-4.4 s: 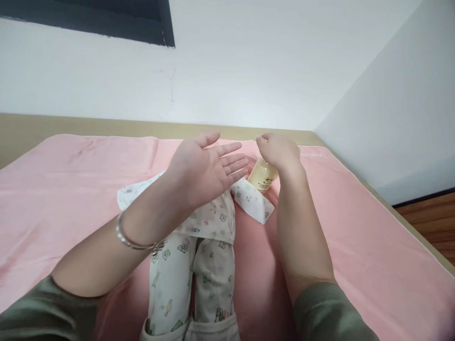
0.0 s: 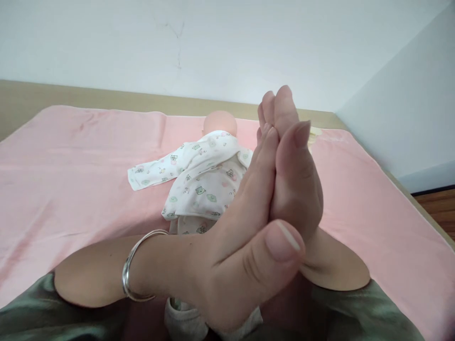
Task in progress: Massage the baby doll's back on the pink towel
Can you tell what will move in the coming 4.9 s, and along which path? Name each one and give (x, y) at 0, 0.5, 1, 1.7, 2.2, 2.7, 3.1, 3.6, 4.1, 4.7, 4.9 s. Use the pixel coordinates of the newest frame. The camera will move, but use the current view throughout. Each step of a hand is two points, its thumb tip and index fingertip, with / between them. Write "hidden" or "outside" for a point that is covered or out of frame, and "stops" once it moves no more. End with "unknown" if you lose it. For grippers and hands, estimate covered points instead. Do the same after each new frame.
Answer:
baby doll in white printed pajamas: (203, 208) (203, 208) (212, 211) stops

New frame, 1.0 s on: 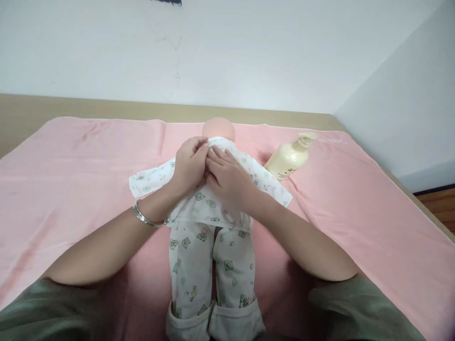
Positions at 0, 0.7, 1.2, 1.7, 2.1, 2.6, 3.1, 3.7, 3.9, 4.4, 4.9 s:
left hand: (204, 145)/(209, 142) (199, 151)/(205, 152) (198, 153)/(204, 153) (198, 154)/(204, 152) (198, 154)/(204, 152) (198, 155)/(203, 152) (197, 156)/(203, 152) (200, 154)/(206, 153) (201, 150)/(206, 154) (198, 150)/(204, 154) (197, 153)/(204, 152)
right hand: (208, 170)/(197, 154) (216, 157)/(216, 140) (210, 167)/(202, 151) (205, 179)/(198, 161) (206, 180)/(211, 155) (214, 163)/(218, 143) (202, 187)/(200, 162) (205, 181)/(197, 157) (209, 168)/(208, 143) (207, 170)/(199, 153) (204, 177)/(198, 159)

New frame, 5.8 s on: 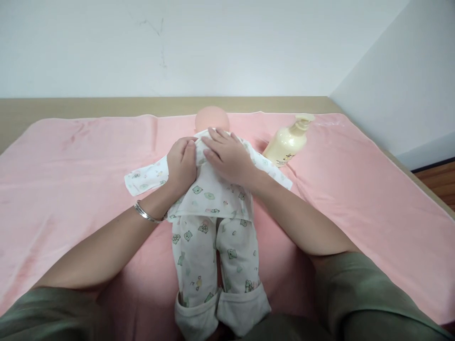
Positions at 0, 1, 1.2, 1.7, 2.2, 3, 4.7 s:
left hand: (190, 142)/(199, 143) (196, 136)/(193, 152) (204, 145)/(206, 154) (201, 138)/(199, 152) (204, 146)/(203, 157) (202, 140)/(197, 155) (206, 148)/(202, 158)
right hand: (206, 150)/(201, 138) (231, 136)/(229, 153) (233, 129)/(232, 142) (211, 148)/(221, 150) (215, 142)/(223, 154) (213, 150)/(223, 162) (209, 146)/(222, 159)

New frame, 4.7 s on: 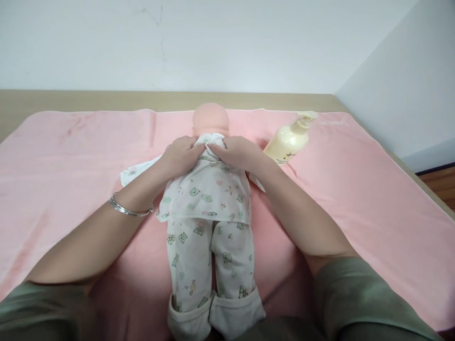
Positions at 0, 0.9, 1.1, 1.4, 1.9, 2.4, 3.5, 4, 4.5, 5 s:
right hand: (207, 143)/(221, 157) (210, 142)/(221, 159) (210, 147)/(220, 160) (210, 142)/(221, 157) (214, 143)/(222, 152) (208, 148)/(219, 152) (212, 144)/(222, 151) (213, 136)/(220, 152) (213, 137)/(220, 150) (214, 137)/(221, 147)

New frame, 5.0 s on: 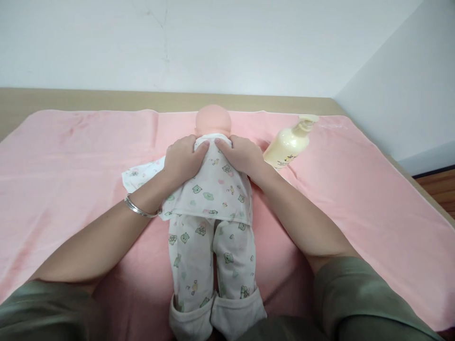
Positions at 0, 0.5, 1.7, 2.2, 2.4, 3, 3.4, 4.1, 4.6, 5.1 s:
right hand: (216, 138)/(222, 148) (216, 138)/(222, 147) (215, 151)/(221, 152) (214, 149)/(222, 145) (213, 147)/(221, 141) (212, 151)/(221, 138) (218, 145)/(224, 138) (215, 149)/(223, 132) (220, 142)/(224, 128) (197, 166)/(195, 140)

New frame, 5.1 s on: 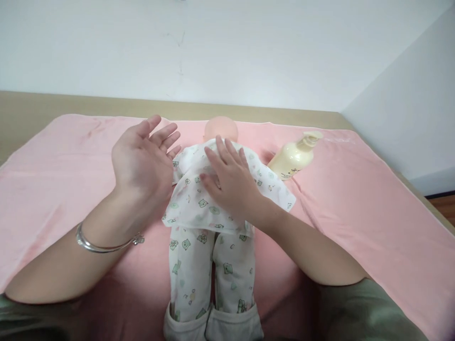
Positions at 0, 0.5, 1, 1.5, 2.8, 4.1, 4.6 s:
left hand: (148, 122)/(165, 114) (163, 113)/(186, 109) (182, 126)/(202, 129) (276, 119)/(288, 127) (181, 110)/(222, 116) (233, 159)/(241, 156) (198, 137)/(260, 147)
right hand: (202, 175)/(202, 149) (208, 166)/(203, 143) (231, 204)/(216, 170) (301, 99)/(288, 125) (163, 271)/(167, 179) outside/(122, 246) (158, 280)/(193, 160)

